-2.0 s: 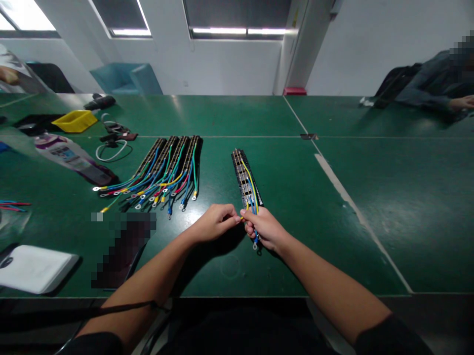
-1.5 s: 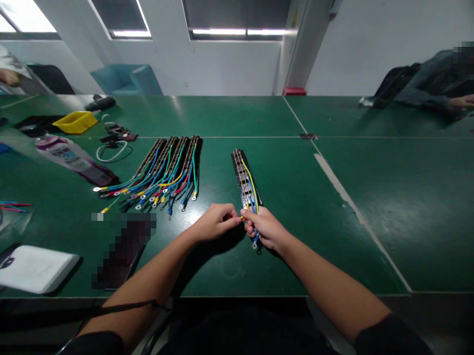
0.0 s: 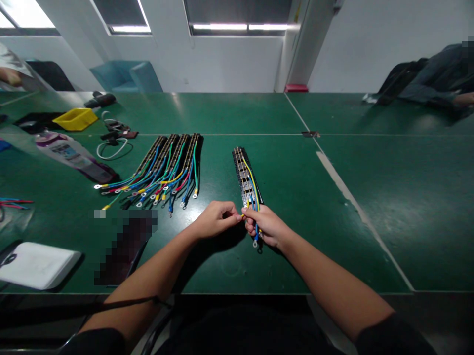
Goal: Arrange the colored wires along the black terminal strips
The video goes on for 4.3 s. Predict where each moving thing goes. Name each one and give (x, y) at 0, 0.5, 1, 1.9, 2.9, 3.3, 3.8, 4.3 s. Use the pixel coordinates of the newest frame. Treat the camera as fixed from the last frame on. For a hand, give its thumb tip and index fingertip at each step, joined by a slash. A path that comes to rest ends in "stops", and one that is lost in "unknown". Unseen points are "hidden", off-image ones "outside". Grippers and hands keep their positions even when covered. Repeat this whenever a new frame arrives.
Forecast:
left hand: (242, 218)/(235, 222) (242, 217)/(236, 224) (242, 215)/(239, 228) (244, 218)/(234, 225) (244, 216)/(236, 229) (245, 217)/(235, 227) (242, 220)/(244, 212) (242, 215)/(241, 217)

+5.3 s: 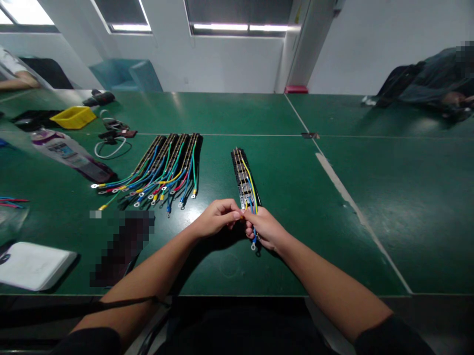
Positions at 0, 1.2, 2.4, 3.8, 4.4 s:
left hand: (241, 214)/(238, 218) (243, 213)/(241, 217) (243, 221)/(237, 229) (242, 217)/(236, 224) (241, 221)/(236, 219)

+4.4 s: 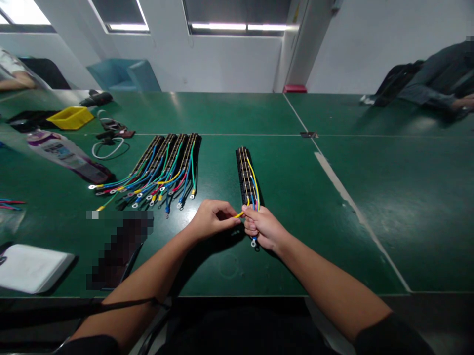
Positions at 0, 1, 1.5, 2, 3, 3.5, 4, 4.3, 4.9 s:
left hand: (240, 221)/(235, 220) (239, 219)/(235, 224) (239, 221)/(235, 224) (240, 221)/(234, 224) (240, 219)/(233, 224) (240, 218)/(230, 228) (239, 217)/(235, 229) (240, 219)/(229, 229) (240, 220)/(228, 227)

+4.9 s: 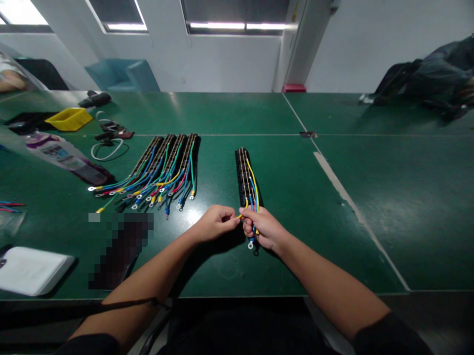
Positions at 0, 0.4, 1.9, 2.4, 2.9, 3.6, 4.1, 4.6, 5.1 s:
left hand: (240, 220)/(228, 228) (239, 218)/(235, 231) (241, 220)/(234, 232) (240, 225)/(237, 226) (241, 222)/(241, 219) (241, 221)/(244, 217) (244, 218)/(242, 219) (245, 216)/(242, 218) (244, 212)/(239, 217)

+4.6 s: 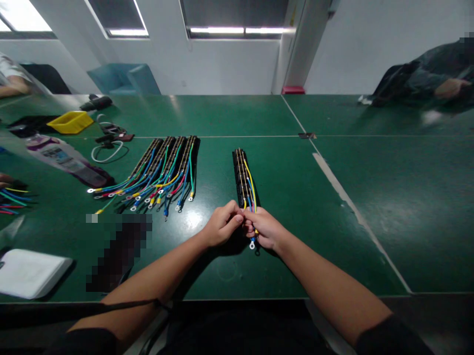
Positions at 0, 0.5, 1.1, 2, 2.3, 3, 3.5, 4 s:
left hand: (243, 217)/(241, 220) (242, 213)/(238, 218) (243, 213)/(239, 217) (243, 211)/(236, 218) (241, 212)/(236, 217) (242, 212)/(234, 217) (240, 211)/(234, 219) (238, 221)/(235, 230)

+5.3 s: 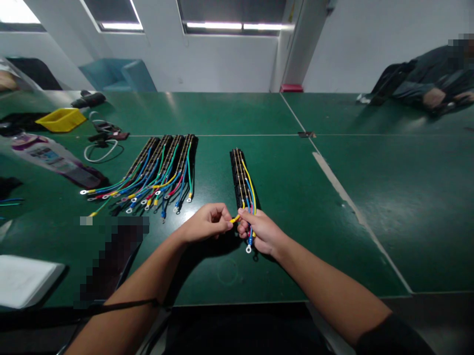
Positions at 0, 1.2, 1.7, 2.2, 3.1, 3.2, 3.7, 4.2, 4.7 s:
left hand: (236, 225)/(228, 224) (233, 228)/(230, 227) (233, 225)/(228, 228) (233, 225)/(229, 228) (234, 221)/(228, 228) (235, 224)/(228, 228) (234, 221)/(229, 228) (236, 221)/(231, 234) (237, 221)/(230, 235)

